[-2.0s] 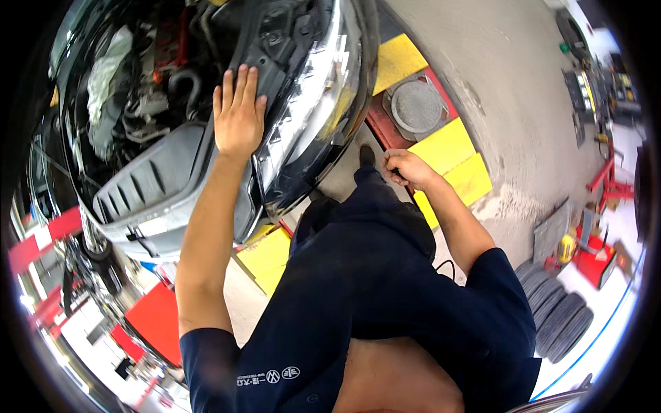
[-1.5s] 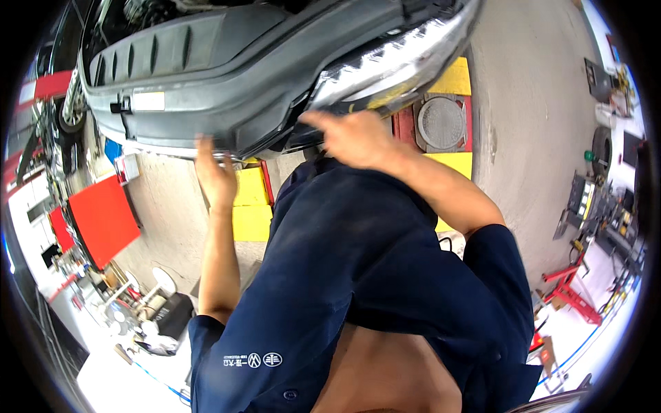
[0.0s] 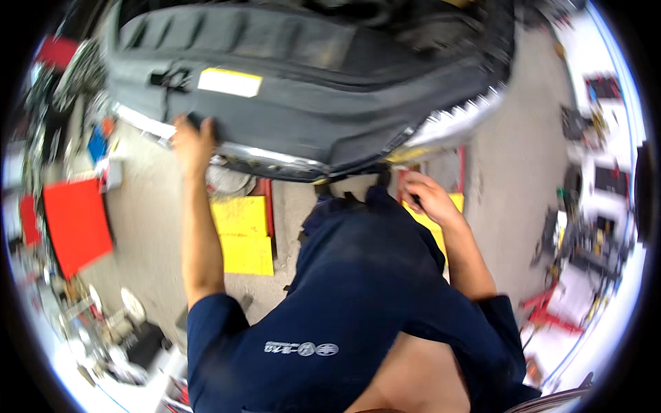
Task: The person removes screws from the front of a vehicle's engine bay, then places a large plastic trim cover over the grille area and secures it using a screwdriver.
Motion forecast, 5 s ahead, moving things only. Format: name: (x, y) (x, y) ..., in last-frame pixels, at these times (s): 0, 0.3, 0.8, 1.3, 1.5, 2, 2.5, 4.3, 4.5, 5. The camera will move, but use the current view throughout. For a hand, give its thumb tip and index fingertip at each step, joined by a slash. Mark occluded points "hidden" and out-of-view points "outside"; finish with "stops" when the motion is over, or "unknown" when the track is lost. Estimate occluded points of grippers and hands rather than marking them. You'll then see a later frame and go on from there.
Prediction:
black plastic push clip: (415, 198) (419, 189) (461, 184) (498, 126) (490, 123) (461, 115) (457, 127) (474, 64) (475, 64) (465, 67)
left hand: (206, 119)/(179, 112) (334, 99)/(339, 58) (455, 102)/(464, 77) (462, 98)/(465, 77) (457, 83)/(470, 90) (435, 95)/(455, 94) (446, 103)/(466, 101) (458, 92)/(460, 70) (460, 87)/(463, 67) (461, 87)/(466, 67)
right hand: (409, 186)/(404, 190) (415, 179)/(406, 184) (455, 170)/(451, 173) (500, 119)/(489, 112) (482, 109)/(469, 110) (464, 127)/(459, 103) (465, 136)/(469, 123) (471, 66)/(471, 62) (471, 66)/(473, 62) (466, 66)/(475, 68)

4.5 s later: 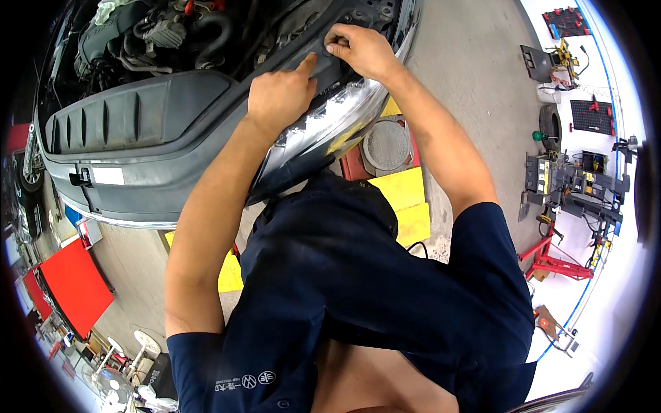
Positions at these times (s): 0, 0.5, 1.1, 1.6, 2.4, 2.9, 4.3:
black plastic push clip: (336, 41) (326, 51) (336, 47) (351, 45) hidden hidden (364, 166)
left hand: (312, 84)/(313, 56) (315, 83)/(318, 54) (305, 97)/(289, 67) (307, 103)/(292, 67) (266, 107)/(269, 88) (291, 211)/(298, 197) (104, 167)/(99, 175)
right hand: (329, 48)/(333, 41) (326, 49)/(342, 45) (334, 54)/(335, 48) (352, 41)/(345, 37) (335, 96)/(331, 118) (286, 190)/(280, 188) (359, 152)/(348, 152)

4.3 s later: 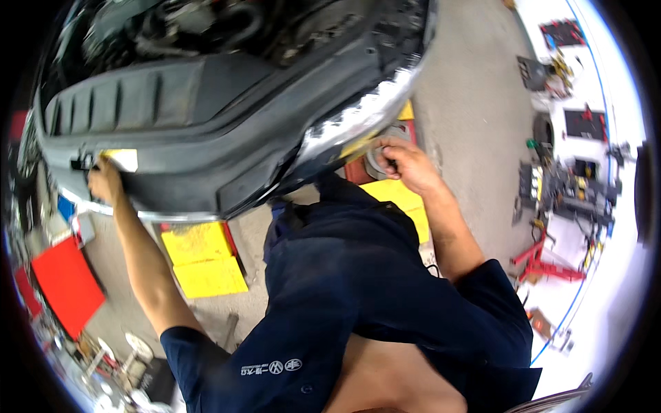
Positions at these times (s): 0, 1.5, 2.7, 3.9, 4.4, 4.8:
black plastic push clip: (390, 162) (415, 97) (402, 55) (366, 53) (367, 53) (357, 67)
left hand: (106, 154)/(100, 162) (333, 100)/(348, 71) (354, 80)/(339, 53) (355, 87)/(357, 58) (355, 80)/(358, 54) (321, 64)/(343, 61)
right hand: (386, 149)/(375, 149) (416, 91)/(407, 91) (400, 53)/(391, 56) (369, 53)/(381, 39) (366, 45)/(383, 38) (370, 51)/(372, 48)

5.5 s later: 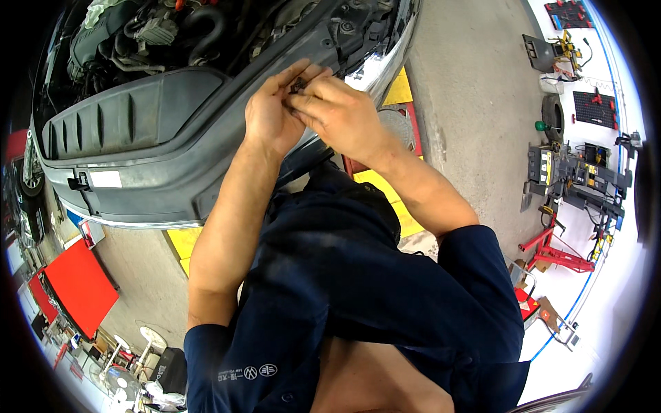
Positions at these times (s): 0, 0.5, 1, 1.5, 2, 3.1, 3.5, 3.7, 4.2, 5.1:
black plastic push clip: (293, 93) (321, 92) (333, 35) (333, 40) (331, 40) hidden hidden hidden hidden hidden
black plastic push clip: hidden hidden hidden hidden hidden hidden hidden (183, 307) (141, 312) (36, 166)
left hand: (285, 73)/(310, 63) (312, 84)/(317, 96) (318, 75)/(324, 49) (319, 76)/(327, 50) (319, 79)/(325, 43) (308, 91)/(310, 76) (195, 267)/(201, 248) (176, 311)/(176, 294) (139, 309)/(140, 298) (66, 260)/(66, 258)
right hand: (301, 117)/(294, 101) (320, 100)/(324, 88) (334, 37)/(337, 29) (332, 37)/(334, 32) (333, 36)/(337, 29) (287, 14)/(289, 8) (206, 215)/(204, 212) (176, 298)/(169, 295) (137, 312)/(133, 308) (35, 167)/(36, 163)

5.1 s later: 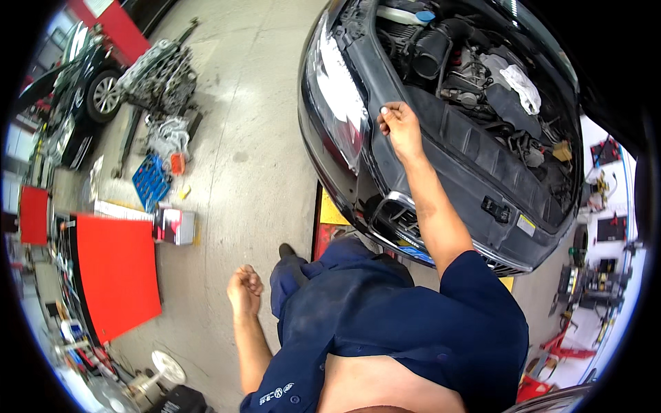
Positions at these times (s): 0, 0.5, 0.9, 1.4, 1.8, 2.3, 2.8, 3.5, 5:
black plastic push clip: (385, 109) (361, 49) (361, 53) (365, 59) (366, 60) (363, 60) (354, 42) (362, 57) (363, 59)
left hand: (247, 274)/(250, 271) (236, 119)/(241, 122) (337, 62)/(350, 50) (343, 55)/(356, 51) (350, 55)/(368, 51) (348, 47)/(362, 49) (343, 36)/(355, 45) (351, 45)/(358, 46) (353, 49)/(363, 46)
right hand: (383, 107)/(382, 105) (360, 47)/(360, 47) (365, 51)/(364, 53) (363, 59)/(367, 63) (365, 59)/(372, 67) (360, 60)/(370, 70) (356, 44)/(361, 42) (364, 55)/(362, 61) (363, 57)/(362, 65)

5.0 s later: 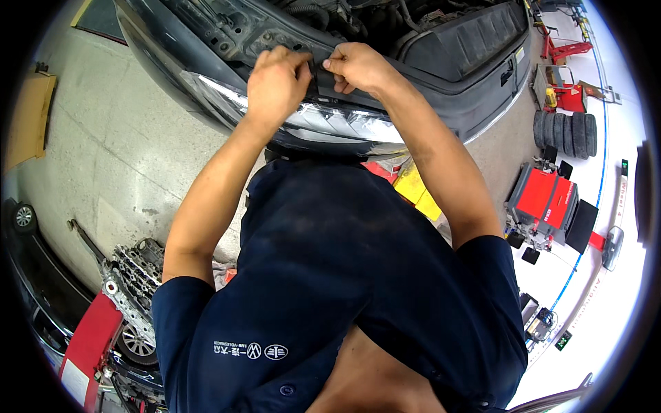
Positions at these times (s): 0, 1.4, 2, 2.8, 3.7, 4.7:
left hand: (306, 70)/(306, 51) (313, 58)/(303, 19) (312, 61)/(291, 16) (325, 67)/(297, 21) (310, 64)/(286, 19) (276, 47)/(298, 9)
right hand: (323, 63)/(330, 71) (328, 63)/(334, 70) (329, 65)/(333, 70) (327, 34)/(341, 36) (313, 38)/(314, 31) (389, 296)/(386, 295)

